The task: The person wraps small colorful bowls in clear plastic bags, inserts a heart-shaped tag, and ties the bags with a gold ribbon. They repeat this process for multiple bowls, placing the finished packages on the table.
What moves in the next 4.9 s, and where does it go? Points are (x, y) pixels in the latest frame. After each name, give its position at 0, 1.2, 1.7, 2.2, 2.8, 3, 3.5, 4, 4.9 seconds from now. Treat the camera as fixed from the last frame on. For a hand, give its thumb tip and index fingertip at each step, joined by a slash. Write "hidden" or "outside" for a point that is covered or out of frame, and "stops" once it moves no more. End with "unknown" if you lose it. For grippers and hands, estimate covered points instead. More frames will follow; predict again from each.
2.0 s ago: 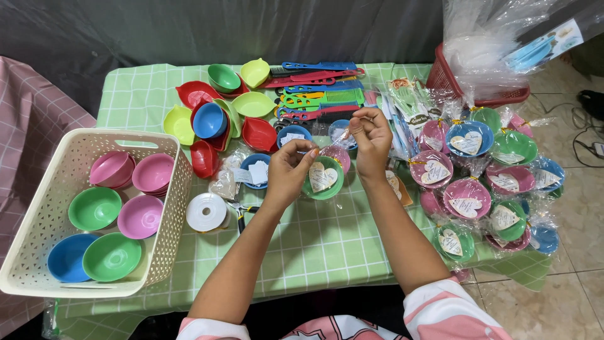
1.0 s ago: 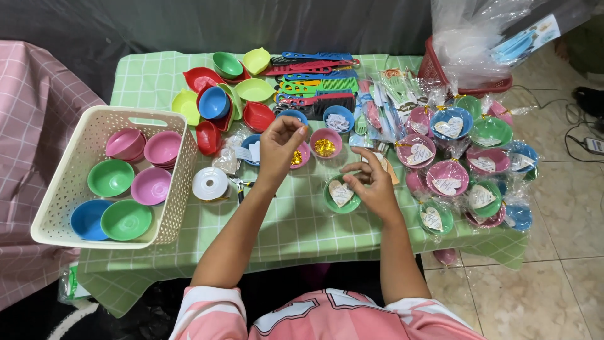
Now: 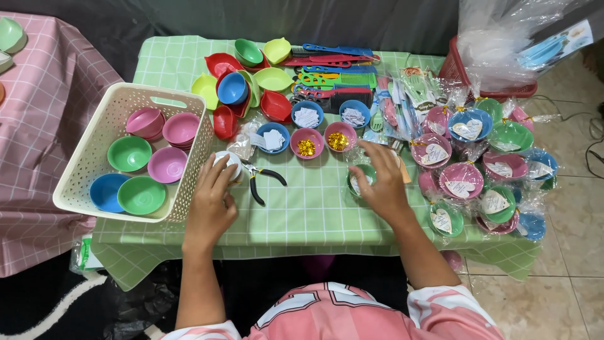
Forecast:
black-handled pliers: (261, 179) (261, 179) (261, 179) (261, 179) (251, 178) (253, 177) (267, 176) (272, 159) (270, 165)
white spool of gold ribbon: (226, 165) (222, 166) (222, 174) (219, 172) hidden hidden hidden (239, 177) (241, 178)
short piece of gold ribbon: hidden (250, 171) (256, 165) (256, 161) (249, 149) (247, 150) (249, 157) (243, 139) (256, 146)
left hand: (225, 196)/(235, 167) (249, 184)/(245, 167) (249, 180)/(245, 174) (250, 170)/(253, 166) (244, 168)/(243, 165) (247, 169)/(244, 169) (241, 176)/(243, 154) (241, 160)/(235, 146) (246, 162)/(240, 148)
right hand: (350, 167)/(357, 142) (253, 165)/(253, 161) (260, 153)/(260, 155) (266, 145)/(263, 149) (253, 189)/(248, 174) (256, 196)/(253, 179) (273, 191)/(267, 169) (267, 166)/(260, 157) (261, 170)/(256, 155)

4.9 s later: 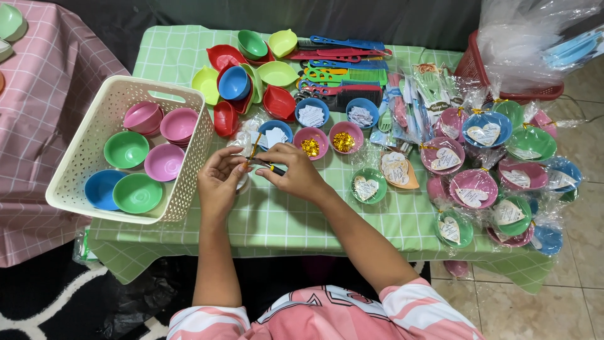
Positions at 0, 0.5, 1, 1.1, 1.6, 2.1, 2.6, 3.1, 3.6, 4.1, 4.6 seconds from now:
black-handled pliers: (270, 167) (270, 167) (266, 167) (266, 165) (262, 169) (285, 147) (272, 171) (267, 171) (249, 183) (248, 177) (248, 177)
white spool of gold ribbon: (239, 180) (239, 180) hidden hidden hidden (235, 175) (212, 162) stops
short piece of gold ribbon: (256, 146) (256, 147) hidden hidden hidden hidden hidden (245, 157) (229, 150) (229, 150) (254, 163)
left hand: (245, 164)/(239, 148) (247, 166)/(240, 150) (248, 165)/(247, 157) (246, 164)/(247, 158) (246, 164)/(246, 165) (254, 182)/(247, 153) (269, 165)/(268, 152) (241, 157)/(242, 157) (235, 160)/(236, 157) (236, 162)/(236, 153) (249, 167)/(259, 165)
right hand: (261, 172)/(255, 156) (259, 174)/(256, 164) (255, 174)/(264, 167) (256, 172)/(266, 164) (246, 180)/(257, 181) (266, 154)/(279, 154) (262, 166)/(270, 169) (258, 186)/(263, 158) (260, 193)/(241, 164) (272, 161)/(259, 155) (369, 158)/(364, 142)

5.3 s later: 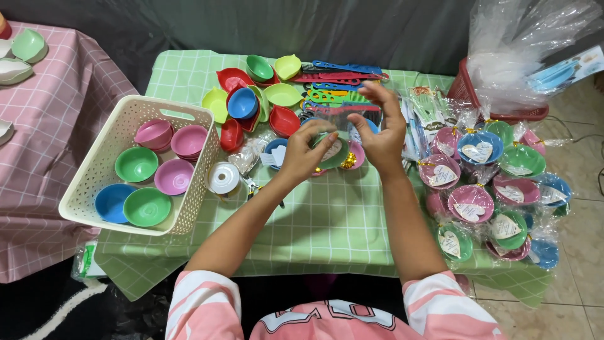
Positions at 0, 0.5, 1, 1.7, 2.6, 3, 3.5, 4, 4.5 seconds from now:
green bowl with heart tag in clear bag: (329, 149) (319, 150) (319, 168) (315, 160) (319, 161) (315, 165) (312, 170) (318, 165) (321, 166)
short piece of gold ribbon: hidden hidden hidden hidden (326, 144) (318, 138) (308, 131) (306, 132) hidden
left hand: (337, 136)/(337, 128) (324, 135)/(326, 126) (329, 157)/(332, 144) (322, 151)/(323, 141) (323, 148)/(323, 141) (318, 145)/(321, 140) (309, 138)/(308, 134) (308, 133)/(307, 129) (321, 147)/(323, 144)
right hand: (346, 112)/(365, 80) (332, 133)/(326, 125) (356, 137)/(343, 130) (337, 143)/(345, 114) (336, 137)/(322, 137) (323, 147)/(312, 143) (315, 149)/(308, 152) (327, 143)/(319, 146) (328, 142)/(323, 148)

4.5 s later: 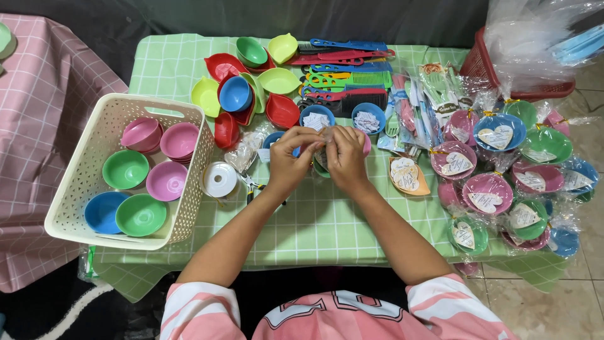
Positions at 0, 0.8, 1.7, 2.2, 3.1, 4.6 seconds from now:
green bowl with heart tag in clear bag: (323, 160) (320, 161) (321, 160) (316, 160) (313, 152) (320, 163)
left hand: (323, 142)/(324, 139) (304, 127)/(306, 120) (317, 140)/(318, 133) (317, 136)/(312, 133) (308, 138)/(320, 138) (328, 151)/(330, 142)
right hand: (329, 136)/(324, 142) (323, 137)/(316, 143) (327, 138)/(322, 142) (319, 140)/(315, 142) (311, 140)/(306, 141) (324, 151)/(325, 130)

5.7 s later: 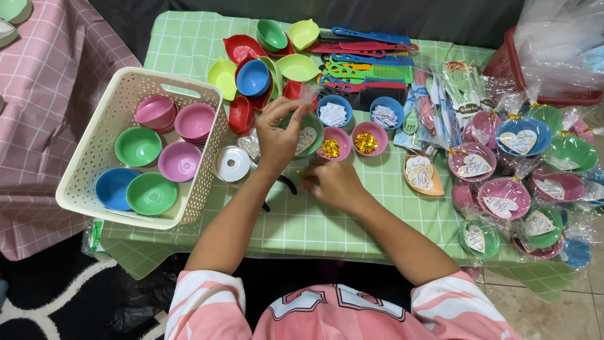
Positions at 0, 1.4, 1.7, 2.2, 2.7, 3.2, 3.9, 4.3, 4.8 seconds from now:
green bowl with heart tag in clear bag: (304, 136) (327, 151) (327, 152) (325, 150) (327, 151) (325, 157) (323, 153) stops
short piece of gold ribbon: (300, 173) (343, 128) (343, 128) (338, 127) (340, 130) (338, 137) (336, 137) (335, 131) (336, 126)
left hand: (308, 105)/(312, 105) (336, 127)/(340, 122) (336, 127)/(340, 122) (331, 125)/(334, 122) (333, 127)/(335, 124) (340, 138)/(326, 119) (342, 141)/(334, 132) (336, 131)/(336, 125) (328, 127)/(336, 122)
right hand: (303, 186)/(305, 182) (341, 132)/(343, 122) (339, 131)/(349, 118) (343, 131)/(346, 122) (342, 133)/(343, 128) (333, 151)/(334, 123) (328, 149)/(333, 136) (330, 144)/(338, 134) (333, 134)/(340, 128)

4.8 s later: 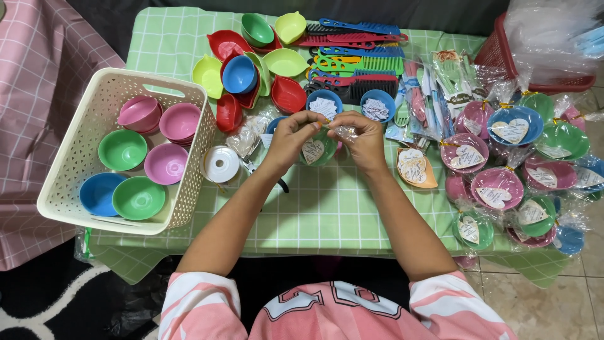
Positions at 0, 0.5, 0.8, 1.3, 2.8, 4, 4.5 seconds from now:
green bowl with heart tag in clear bag: (316, 148) (324, 148) (326, 146) (327, 148) (329, 156) (331, 161) (333, 165)
short piece of gold ribbon: (326, 123) (331, 122) (334, 122) (338, 122) (330, 127) (331, 128) (333, 137)
left hand: (318, 124)/(326, 118) (323, 123)/(331, 119) (323, 123)/(332, 119) (327, 126)/(335, 126) (329, 129)/(323, 134) (330, 127)/(328, 135) (335, 137)/(337, 137)
right hand: (324, 131)/(331, 124) (330, 126)/(336, 121) (330, 126)/(337, 118) (335, 120)/(340, 118) (336, 120)/(333, 120) (335, 126)/(333, 132) (337, 132)/(335, 137)

